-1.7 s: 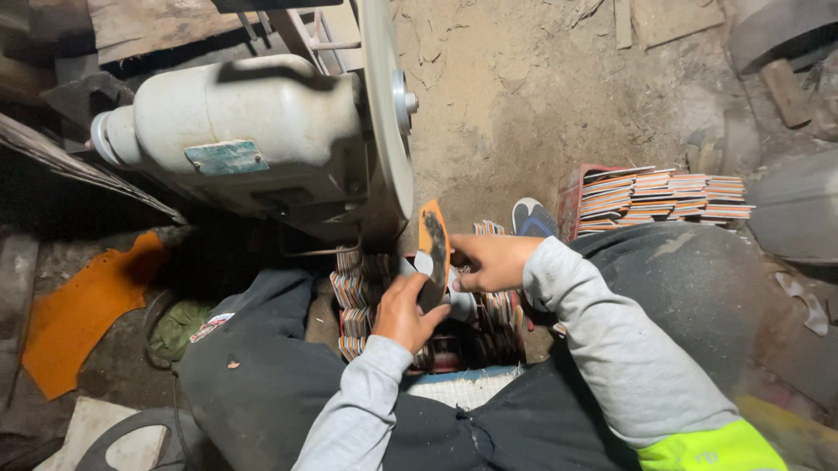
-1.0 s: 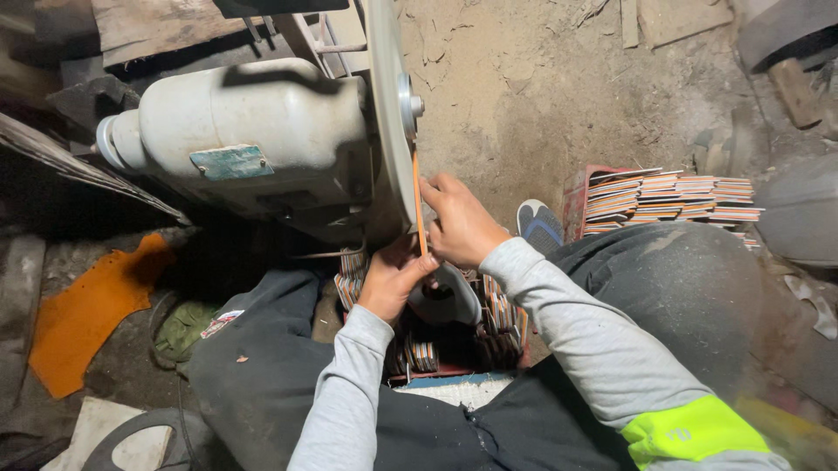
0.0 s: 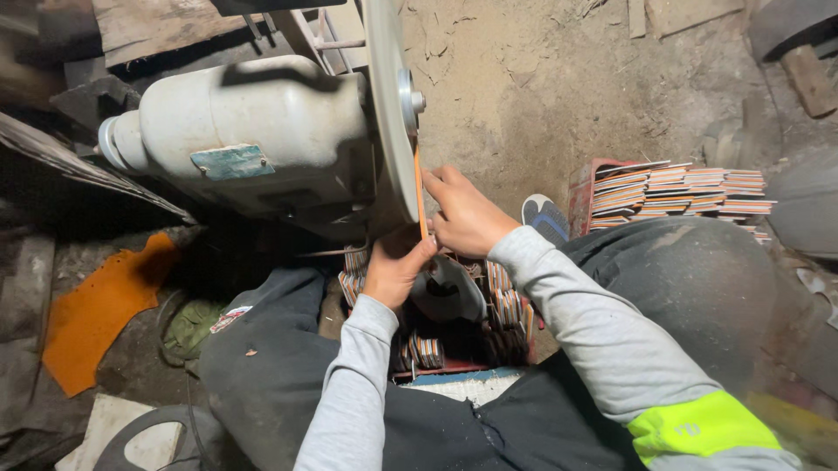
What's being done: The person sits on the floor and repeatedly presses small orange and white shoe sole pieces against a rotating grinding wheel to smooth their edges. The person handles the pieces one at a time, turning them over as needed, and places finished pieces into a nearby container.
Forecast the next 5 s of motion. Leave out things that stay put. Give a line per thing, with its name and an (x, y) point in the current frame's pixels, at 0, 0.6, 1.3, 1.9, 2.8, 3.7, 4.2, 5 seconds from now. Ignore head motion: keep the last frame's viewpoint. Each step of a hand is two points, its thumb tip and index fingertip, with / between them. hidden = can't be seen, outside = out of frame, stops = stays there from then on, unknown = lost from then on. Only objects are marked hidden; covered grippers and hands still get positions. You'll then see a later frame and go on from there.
orange curved sole piece: (420, 196) (447, 254) (447, 222) (423, 210) (418, 201) (424, 209) (437, 235) (435, 251)
left hand: (433, 242)/(433, 232) (489, 319)/(467, 308) (463, 272)/(450, 242) (442, 261)/(439, 239) (439, 251)/(433, 229) (440, 257)/(442, 232) (456, 288)/(440, 253) (455, 304)/(423, 264)
right hand: (438, 219)/(416, 166) (467, 298)/(443, 256) (457, 198)/(444, 200) (452, 216)/(421, 188) (447, 205)/(415, 178) (442, 212)/(420, 192) (465, 232)/(442, 220) (481, 242)/(457, 237)

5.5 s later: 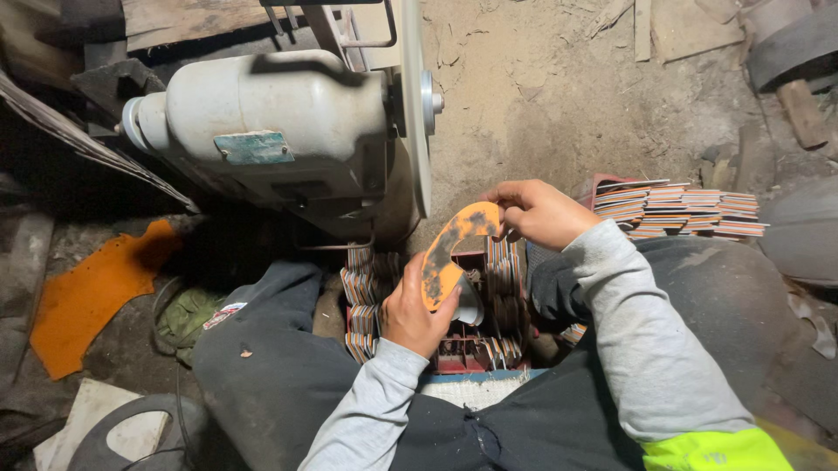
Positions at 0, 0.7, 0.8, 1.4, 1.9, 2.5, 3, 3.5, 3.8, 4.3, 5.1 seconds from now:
orange curved sole piece: (448, 242) (474, 237) (471, 217) (433, 194) (439, 239) (443, 201) (441, 249) (457, 255) (473, 269) (461, 261) (439, 263)
left hand: (456, 289)/(424, 249) (444, 277)/(402, 241) (473, 290)/(440, 251) (446, 248)/(442, 227) (449, 299)/(445, 274) (455, 259)/(450, 232) (454, 320)/(444, 289) (470, 324)/(452, 281) (437, 287)/(417, 261) (437, 300)/(421, 278) (429, 290)/(409, 269)
right hand: (502, 216)/(481, 213) (486, 241)/(493, 230) (478, 233)/(492, 220) (451, 216)/(434, 178) (467, 259)/(441, 238) (457, 226)/(444, 194) (471, 267)/(448, 247) (470, 248)/(475, 251) (478, 261)/(481, 254) (478, 279)/(479, 267) (450, 286)/(448, 262)

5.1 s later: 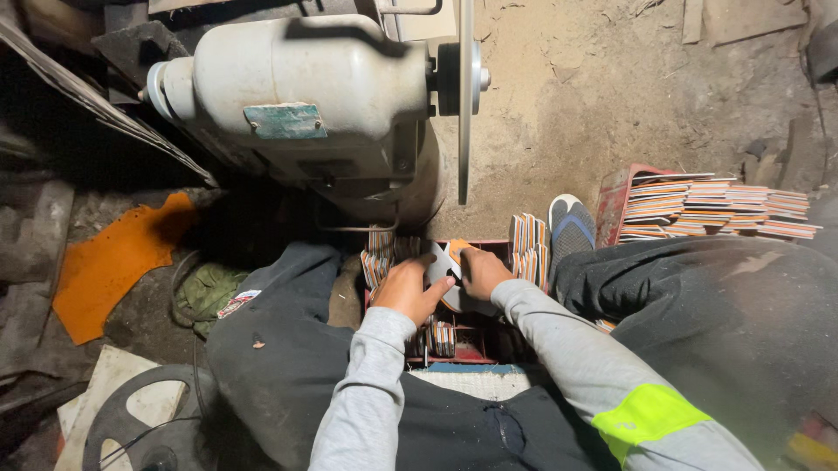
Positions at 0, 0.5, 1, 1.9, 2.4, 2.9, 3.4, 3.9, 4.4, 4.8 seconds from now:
orange curved sole piece: (458, 253) (457, 255) (469, 256) (517, 290) stops
white curved sole piece: (437, 266) (435, 267) (437, 263) (510, 239) (483, 198) (479, 201) (481, 199) (473, 208) (480, 179) (472, 205)
left hand: (450, 280)/(430, 257) (450, 278)/(429, 256) (451, 274)/(429, 253) (485, 282)/(492, 268) (480, 255)/(478, 224) (476, 260)/(479, 237) (472, 259)/(472, 231) (470, 264)/(453, 231) (480, 231)/(483, 225) (473, 264)/(478, 253)
right hand: (468, 276)/(467, 251) (472, 296)/(472, 261) (455, 298)/(459, 284) (517, 207)/(500, 198) (481, 208)/(477, 167) (480, 215)/(469, 174) (490, 212)/(478, 177) (487, 217)/(469, 190) (482, 191)/(470, 154) (483, 222)/(466, 189)

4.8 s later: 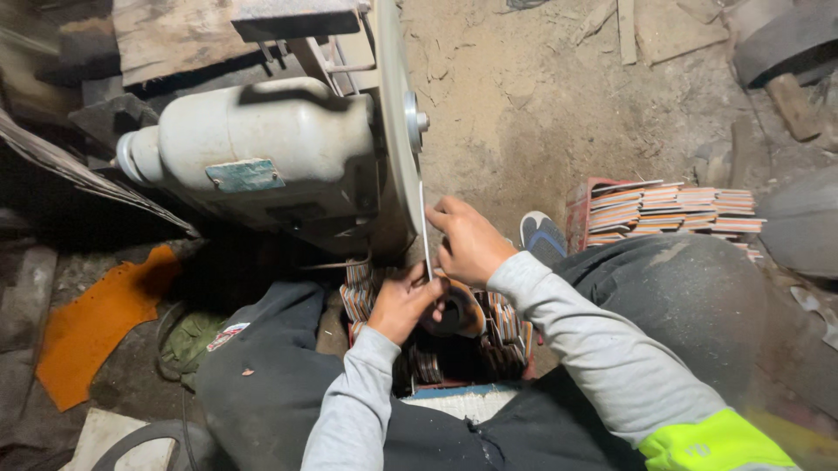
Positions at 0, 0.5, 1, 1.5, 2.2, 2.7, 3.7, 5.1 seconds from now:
white curved sole piece: (424, 232) (429, 208) (422, 221) (436, 217) (427, 246) (455, 275) (423, 214) (438, 260)
left hand: (442, 284)/(447, 272) (442, 254)/(446, 243) (436, 270)/(440, 259) (455, 270)/(452, 249) (445, 304)/(445, 295) (460, 317)/(430, 268) (444, 263)/(439, 243) (459, 310)/(422, 267)
right hand: (445, 244)/(426, 215) (446, 221)/(430, 178) (441, 236)/(422, 193) (457, 225)/(441, 199) (443, 271)/(425, 230) (487, 265)/(475, 243) (452, 225)/(426, 195) (471, 257)/(452, 247)

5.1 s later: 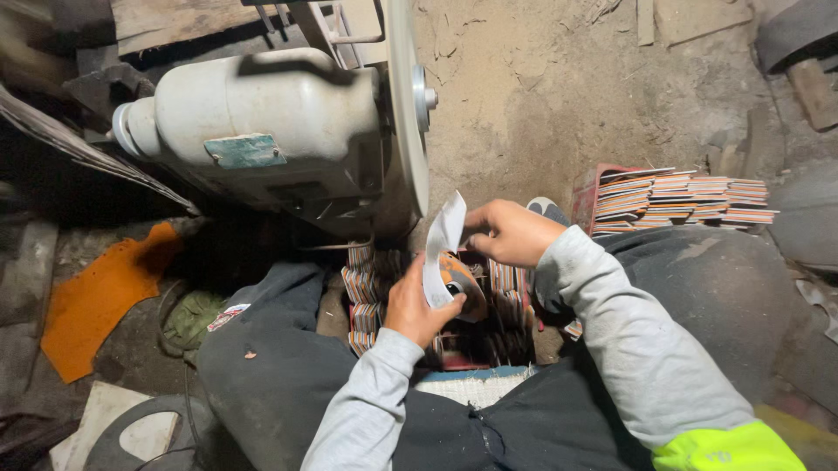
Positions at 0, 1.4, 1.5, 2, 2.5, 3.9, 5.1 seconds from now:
white curved sole piece: (441, 246) (433, 212) (434, 231) (442, 257) (453, 212) (452, 243) (469, 276)
left hand: (461, 298)/(425, 253) (460, 277)/(446, 232) (456, 296)/(451, 247) (437, 303)/(424, 250) (473, 265)/(468, 247) (452, 304)/(432, 285) (425, 271)/(410, 251)
right hand: (475, 244)/(456, 233) (445, 218)/(438, 205) (446, 241)/(442, 227) (469, 243)/(461, 226) (457, 243)/(474, 223) (487, 253)/(469, 237) (471, 272)/(469, 260)

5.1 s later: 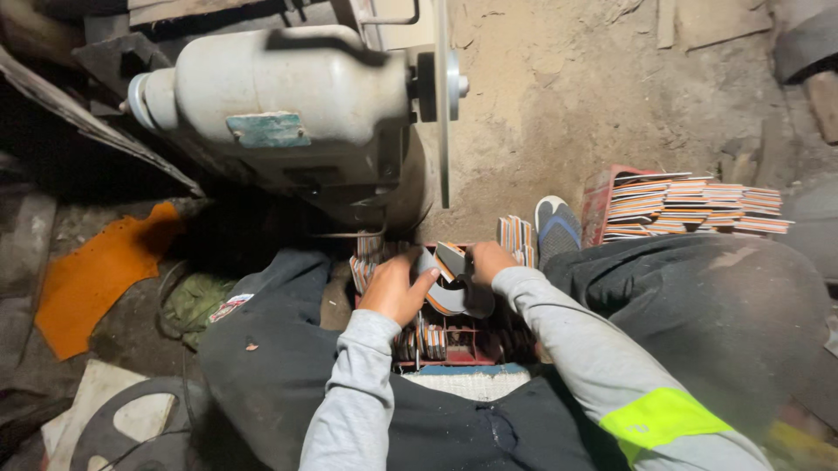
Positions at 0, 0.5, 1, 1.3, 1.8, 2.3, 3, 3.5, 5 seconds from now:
white curved sole piece: (475, 277) (462, 263) (470, 271) (476, 277) (490, 290) stops
grey-white curved sole piece: (427, 267) (422, 262) (444, 238) (453, 227) (476, 227) (452, 190) (462, 231) (449, 188) (464, 216)
left hand: (435, 271)/(419, 250) (430, 266)/(415, 251) (435, 270)/(418, 249) (465, 274)/(462, 250) (474, 278)/(459, 243) (461, 240)/(459, 223) (455, 287)/(444, 251) (456, 235)/(458, 221) (462, 282)/(456, 251)
right hand: (477, 273)/(475, 261) (446, 295)/(444, 285) (430, 285)/(437, 269) (455, 294)/(460, 261) (480, 223)/(485, 204) (471, 191)/(455, 160) (494, 243)/(471, 222) (468, 193)/(451, 154) (486, 230)/(470, 209)

